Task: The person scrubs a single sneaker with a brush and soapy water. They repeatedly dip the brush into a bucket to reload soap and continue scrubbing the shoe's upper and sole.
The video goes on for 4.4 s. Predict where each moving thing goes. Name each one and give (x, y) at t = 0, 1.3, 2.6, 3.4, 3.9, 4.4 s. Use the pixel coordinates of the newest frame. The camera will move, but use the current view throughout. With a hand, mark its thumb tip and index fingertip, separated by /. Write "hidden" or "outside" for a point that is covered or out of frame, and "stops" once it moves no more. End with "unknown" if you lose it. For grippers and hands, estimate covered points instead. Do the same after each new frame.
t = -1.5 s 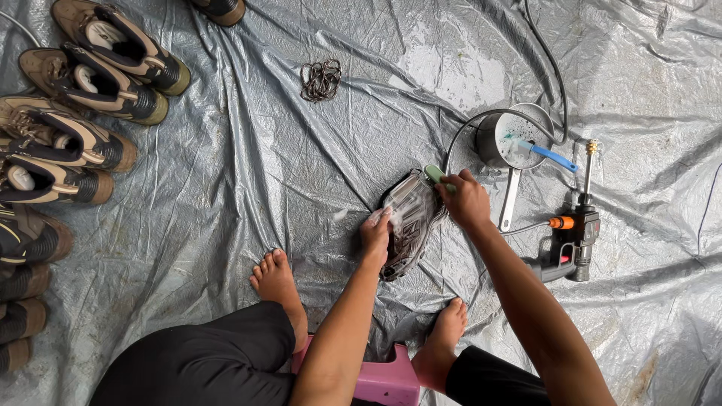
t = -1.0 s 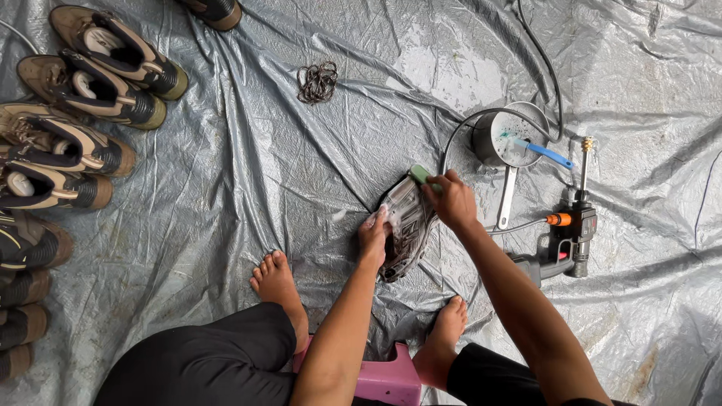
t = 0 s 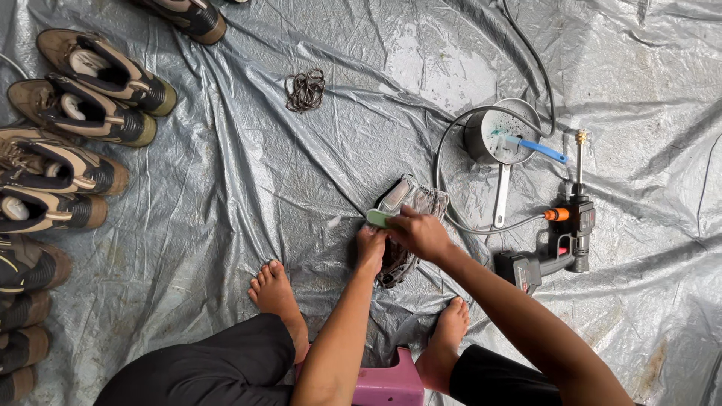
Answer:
soapy brown sneaker: (404, 229) (407, 227) (396, 206) stops
green scrub brush: (382, 219) (408, 229) (450, 196) (456, 188) (437, 186) (410, 194)
left hand: (393, 230)/(389, 223) (385, 206)/(383, 212) (382, 199)/(379, 200) (375, 203)/(376, 216) (375, 200)/(373, 211) (376, 200)/(372, 210)
right hand: (390, 230)/(388, 226) (418, 243)/(416, 235) (444, 208)/(448, 199) (453, 198)/(454, 193) (432, 197)/(434, 190) (408, 208)/(410, 198)

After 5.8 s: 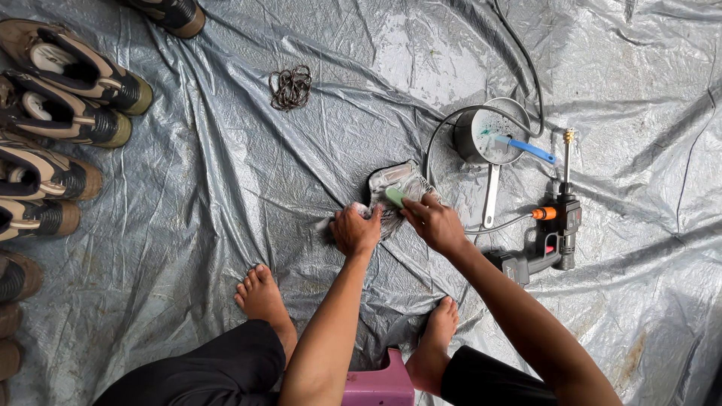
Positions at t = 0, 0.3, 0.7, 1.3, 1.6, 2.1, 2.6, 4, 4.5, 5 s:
green scrub brush: (398, 198) (424, 182) (438, 187) (388, 225) (434, 191) (385, 214) (355, 251) (358, 250) (390, 224) (419, 212)
left hand: (378, 207)/(363, 215) (379, 208)/(364, 215) (361, 202)/(360, 201) (358, 200)/(357, 209) (357, 199)/(357, 209) (363, 192)/(366, 205) (385, 190)/(376, 195) (342, 238)/(346, 234) (346, 233)/(349, 233) (347, 229)/(346, 240)
right hand: (405, 212)/(402, 204) (422, 192)/(424, 187) (437, 197)/(440, 192) (392, 241)/(392, 231) (429, 201)/(433, 194) (385, 230)/(385, 218) (365, 267)/(360, 258) (366, 267)/(365, 258) (388, 238)/(391, 225) (415, 224)/(418, 215)

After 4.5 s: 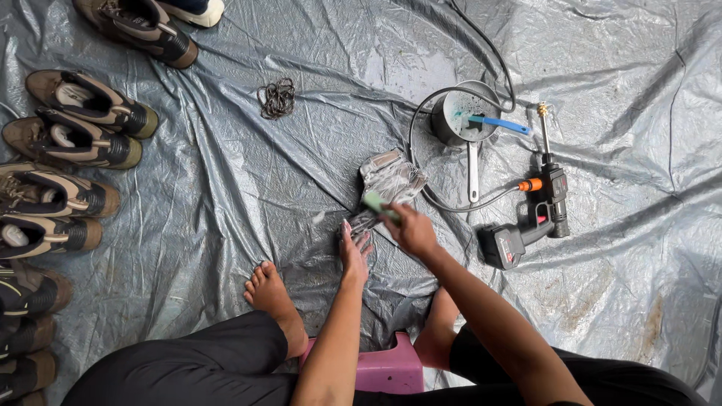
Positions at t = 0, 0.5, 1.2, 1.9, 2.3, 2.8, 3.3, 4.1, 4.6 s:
soapy brown sneaker: (384, 194) (379, 196) (382, 192) (380, 189) (380, 191) (381, 183) (363, 224) (372, 225) (359, 218)
green scrub brush: (379, 205) (406, 192) (380, 206) (419, 166) (475, 130) (466, 149) (413, 173) (386, 192) (383, 176)
left hand: (343, 223)/(347, 226) (342, 218)/(345, 232) (342, 215)/(345, 231) (343, 212)/(345, 229) (341, 216)/(344, 222) (356, 202)/(340, 210) (383, 175)/(371, 164) (371, 210)/(351, 203) (375, 209)/(332, 206)
right hand: (379, 219)/(380, 207) (403, 204)/(405, 196) (385, 213)/(386, 203) (413, 177)/(418, 171) (470, 137)/(475, 130) (458, 157)/(471, 147) (414, 186)/(418, 180) (387, 203)/(388, 188) (386, 187)/(386, 174)

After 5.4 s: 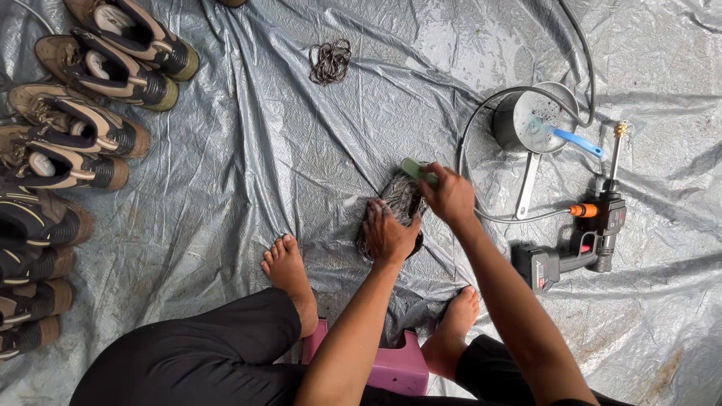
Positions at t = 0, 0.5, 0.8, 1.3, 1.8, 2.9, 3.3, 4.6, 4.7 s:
green scrub brush: (420, 173) (449, 174) (394, 208) (430, 174) (431, 178) (449, 173) (438, 179) (446, 173) (407, 202)
left hand: (421, 217)/(379, 202) (418, 225)/(373, 209) (402, 233)/(380, 215) (397, 230)/(381, 216) (403, 219)/(387, 211) (409, 236)/(380, 206) (411, 233)/(379, 205) stops
right hand: (418, 185)/(421, 173) (445, 184)/(451, 172) (402, 219)/(398, 205) (431, 186)/(432, 175) (430, 191)/(434, 180) (445, 184)/(450, 174) (435, 191)/(442, 182) (440, 185)/(449, 176) (406, 214)/(410, 202)

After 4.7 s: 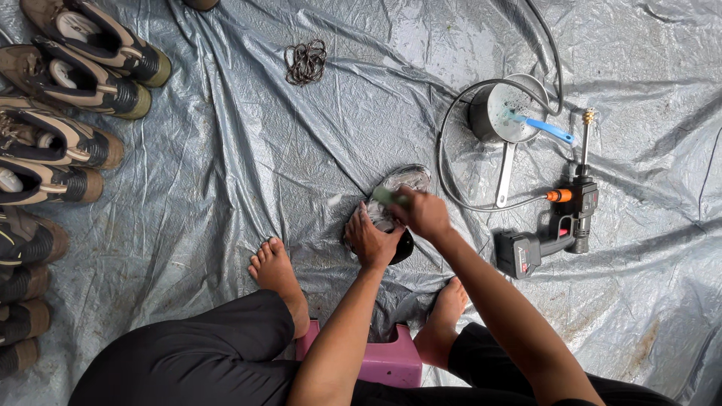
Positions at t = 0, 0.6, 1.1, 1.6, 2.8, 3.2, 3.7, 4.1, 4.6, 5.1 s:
green scrub brush: (390, 198) (422, 176) (441, 172) (426, 171) (423, 170) (402, 185) (418, 166) (427, 169) (393, 183) (377, 206)
left hand: (400, 226)/(361, 202) (397, 226)/(363, 201) (398, 224)/(364, 201) (398, 224)/(364, 201) (399, 215)/(373, 200) (388, 205)/(367, 198) (402, 214)/(382, 200) (399, 209)/(376, 199) (394, 208)/(372, 200) (384, 214)/(378, 211)
right hand: (390, 211)/(394, 199) (420, 186)/(425, 177) (437, 181)/(445, 174) (428, 176)/(433, 169) (419, 180)/(424, 165) (405, 198)/(405, 183) (414, 179)/(415, 163) (419, 179)/(421, 166) (393, 196)/(392, 183) (382, 219)/(380, 207)

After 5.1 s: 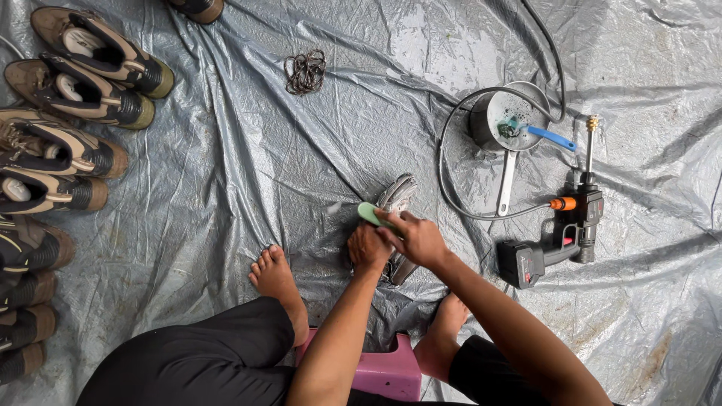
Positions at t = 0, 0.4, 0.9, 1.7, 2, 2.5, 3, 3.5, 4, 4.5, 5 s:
soapy brown sneaker: (389, 230) (387, 229) (377, 228) (376, 230) (377, 232) (379, 228) (380, 231) (388, 230) (394, 231) (399, 232) (392, 215)
green scrub brush: (376, 217) (383, 210) (377, 194) (375, 198) (359, 218) (397, 178) (395, 183) (375, 207) (391, 193) (412, 169) (409, 158)
left hand: (384, 224)/(378, 221) (382, 216)/(364, 207) (366, 205)/(354, 209) (389, 224)/(353, 205) (384, 228)/(365, 210) (390, 225)/(358, 209) (389, 211)/(357, 207) (391, 210)/(367, 202) (391, 214)/(362, 204) (395, 211)/(368, 200) (395, 200)/(373, 184)
right hand: (381, 230)/(379, 218) (389, 225)/(386, 211) (379, 209)/(377, 192) (389, 206)/(388, 202) (369, 224)/(367, 218) (403, 186)/(404, 178) (400, 197)/(398, 185) (382, 218)/(382, 210) (399, 203)/(400, 195) (414, 182)/(412, 171) (407, 172)/(405, 161)

